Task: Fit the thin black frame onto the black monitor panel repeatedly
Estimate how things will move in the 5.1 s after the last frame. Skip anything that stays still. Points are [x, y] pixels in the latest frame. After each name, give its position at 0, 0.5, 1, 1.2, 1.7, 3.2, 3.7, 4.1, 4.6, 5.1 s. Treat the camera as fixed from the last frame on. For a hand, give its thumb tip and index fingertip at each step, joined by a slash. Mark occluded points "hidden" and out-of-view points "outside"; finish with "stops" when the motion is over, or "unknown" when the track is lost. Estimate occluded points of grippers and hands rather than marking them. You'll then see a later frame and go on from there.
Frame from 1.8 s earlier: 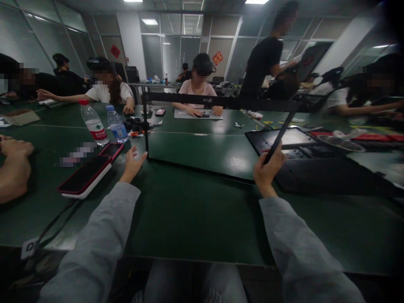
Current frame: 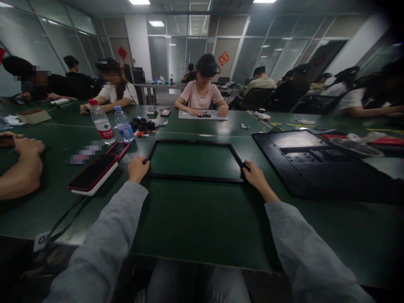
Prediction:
thin black monitor frame: [195, 161] [194, 160] [193, 159] [194, 158] [195, 157] [186, 115] [185, 107] [191, 110] [205, 139] [205, 143]
black monitor panel: [312, 162] [312, 162] [312, 162] [312, 162] [312, 162] hidden hidden hidden [202, 152] [202, 152]
left hand: [148, 161]/[147, 162] [148, 160]/[147, 162] [149, 160]/[146, 159] [156, 160]/[151, 154] [167, 175]/[160, 171] [157, 151]/[151, 155] [155, 150]/[150, 154] [156, 152]/[150, 154] [164, 162]/[157, 159] [165, 164]/[160, 159]

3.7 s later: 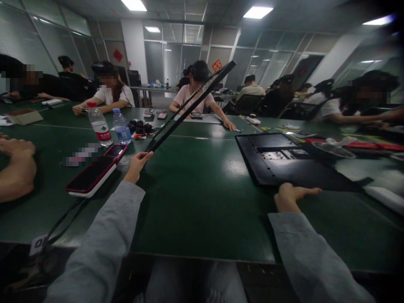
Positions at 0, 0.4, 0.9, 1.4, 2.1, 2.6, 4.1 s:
thin black monitor frame: [183, 111] [189, 114] [202, 141] [201, 145] [199, 153] [194, 154] [194, 155]
left hand: [154, 152]/[149, 155] [155, 153]/[149, 155] [163, 163]/[156, 160] [163, 165]/[158, 161] [156, 156]/[150, 150] [146, 157]/[142, 156] [149, 157]/[147, 159]

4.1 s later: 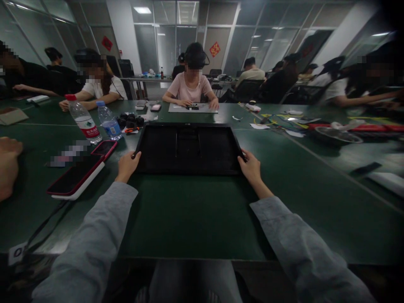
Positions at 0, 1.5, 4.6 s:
thin black monitor frame: [188, 149] [189, 150] [287, 122]
black monitor panel: [188, 150] [188, 151] [309, 155]
right hand: [239, 157]/[240, 149] [237, 158]/[241, 150] [280, 153]/[307, 135]

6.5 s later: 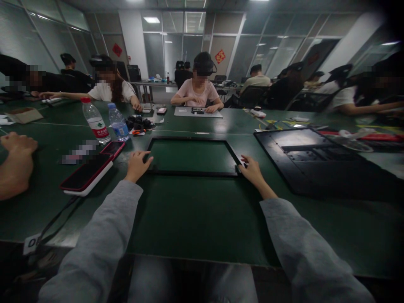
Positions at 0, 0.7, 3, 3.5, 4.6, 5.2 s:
thin black monitor frame: [192, 157] [192, 155] [191, 118] [198, 139] [192, 148] [192, 148]
black monitor panel: [316, 160] [316, 160] [212, 146] [191, 148] stops
left hand: [152, 158]/[151, 153] [165, 173]/[158, 170] [156, 153]/[151, 154] [161, 161]/[155, 158] [157, 161]/[153, 159] [145, 155]/[142, 154]
right hand: [239, 165]/[240, 156] [242, 165]/[241, 157] [232, 164]/[239, 149] [264, 144]/[250, 150] [239, 164]/[241, 157] [239, 159]/[238, 153]

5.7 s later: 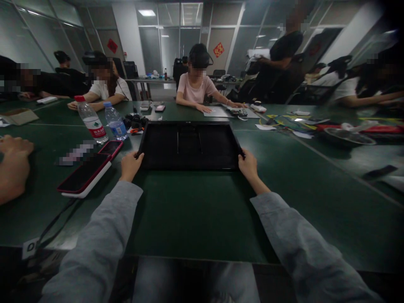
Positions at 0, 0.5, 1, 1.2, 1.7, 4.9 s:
thin black monitor frame: [189, 146] [188, 148] [189, 147] [187, 148] [188, 148] [263, 120]
black monitor panel: [189, 146] [188, 149] [189, 148] [187, 148] [310, 154] [310, 154]
left hand: [143, 154]/[140, 154] [141, 154]/[137, 157] [146, 149]/[142, 143] [160, 156]/[157, 147] [144, 153]/[136, 146] [142, 155]/[143, 153]
right hand: [239, 155]/[237, 148] [237, 155]/[238, 149] [243, 152]/[247, 143] [225, 155]/[233, 142] [236, 155]/[244, 144] [270, 152]/[289, 137]

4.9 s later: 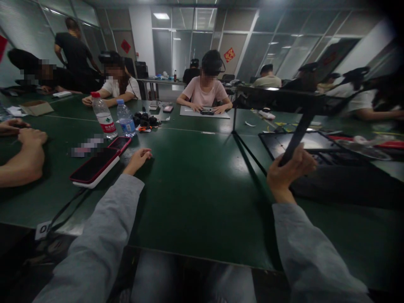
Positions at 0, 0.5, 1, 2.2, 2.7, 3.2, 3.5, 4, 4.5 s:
thin black monitor frame: [275, 126] [206, 137] [195, 152] [194, 156] [194, 152] [196, 147] [196, 149] [195, 152] [194, 155]
left hand: [150, 152]/[151, 151] [151, 142]/[148, 145] [146, 153]/[146, 154] [148, 155]/[148, 155] [147, 153]/[147, 151] [148, 150]/[146, 145] [148, 152]/[148, 148] [149, 154]/[148, 153] [149, 156]/[147, 154]
right hand: [279, 158]/[301, 145] [257, 154]/[271, 146] [243, 163]/[245, 158] [242, 164]/[242, 160] [243, 162]/[243, 159] [247, 160]/[246, 154] [246, 161]/[245, 155] [245, 162]/[243, 158] [244, 163]/[243, 158]

